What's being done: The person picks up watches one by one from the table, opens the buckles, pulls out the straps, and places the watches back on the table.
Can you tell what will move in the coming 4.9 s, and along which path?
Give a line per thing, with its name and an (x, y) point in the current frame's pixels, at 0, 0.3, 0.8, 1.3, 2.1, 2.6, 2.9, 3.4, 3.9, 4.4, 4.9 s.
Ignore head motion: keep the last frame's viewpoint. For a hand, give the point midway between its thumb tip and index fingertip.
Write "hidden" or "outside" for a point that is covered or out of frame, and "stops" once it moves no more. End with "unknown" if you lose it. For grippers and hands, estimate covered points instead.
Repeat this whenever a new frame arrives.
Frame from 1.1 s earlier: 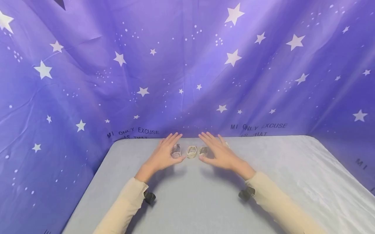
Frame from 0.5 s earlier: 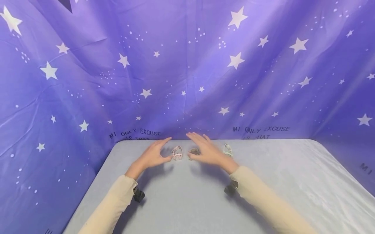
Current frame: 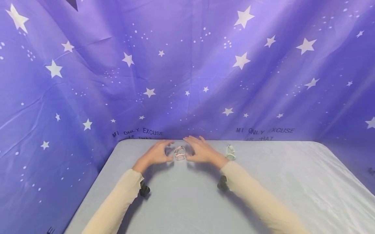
pink wristwatch: (180, 153) (180, 153) (180, 153) (179, 153) (179, 153) (182, 148) (189, 144) (202, 144) (207, 147) (208, 153) (209, 153)
left hand: (176, 151) (177, 154) (179, 155) (179, 155) (179, 155) (182, 149) (189, 145) (201, 144) (207, 150) (209, 154) (210, 154)
right hand: (187, 148) (186, 150) (186, 152) (185, 154) (184, 154) (187, 149) (195, 145) (210, 145) (214, 148) (215, 150) (215, 151)

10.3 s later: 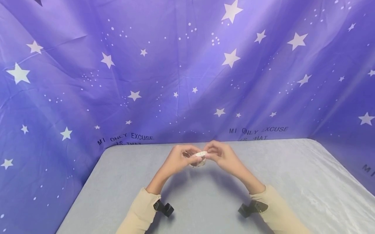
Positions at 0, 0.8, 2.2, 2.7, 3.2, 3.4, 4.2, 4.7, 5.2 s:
right hand: (207, 155) (206, 156) (208, 152) (210, 148) (212, 145) stops

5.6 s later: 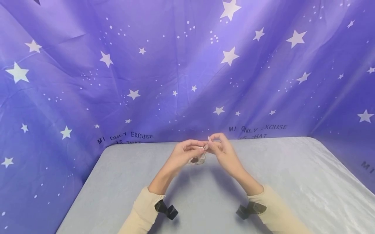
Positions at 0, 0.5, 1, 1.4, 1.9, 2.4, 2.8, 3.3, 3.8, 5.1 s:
right hand: (211, 143) (212, 143) (211, 143) (211, 144) (212, 144) (213, 142) (211, 141) (208, 142) (204, 147) (206, 151)

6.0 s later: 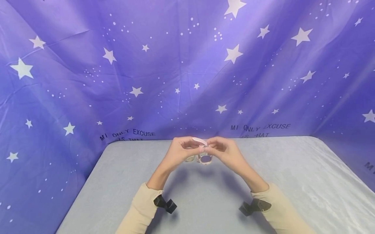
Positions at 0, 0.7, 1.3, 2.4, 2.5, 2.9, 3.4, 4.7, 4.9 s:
pink wristwatch: (204, 154) (204, 155) (206, 155) (205, 155) (205, 155) (204, 157) (205, 154) (183, 147) (176, 149)
left hand: (207, 149) (205, 148) (205, 149) (206, 150) (205, 150) (205, 149) (203, 145) (176, 133) (170, 134)
right hand: (207, 148) (208, 148) (208, 148) (207, 150) (208, 150) (209, 148) (211, 145) (194, 131) (187, 130)

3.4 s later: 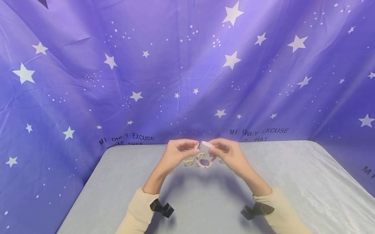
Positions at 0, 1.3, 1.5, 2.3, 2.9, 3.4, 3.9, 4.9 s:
pink wristwatch: (204, 158) (183, 151) (176, 153) (157, 162) (155, 166) stops
left hand: (202, 149) (176, 136) (170, 138) (154, 150) (152, 155) (151, 156) stops
right hand: (211, 149) (193, 134) (186, 133) (167, 147) (163, 157) (164, 158) stops

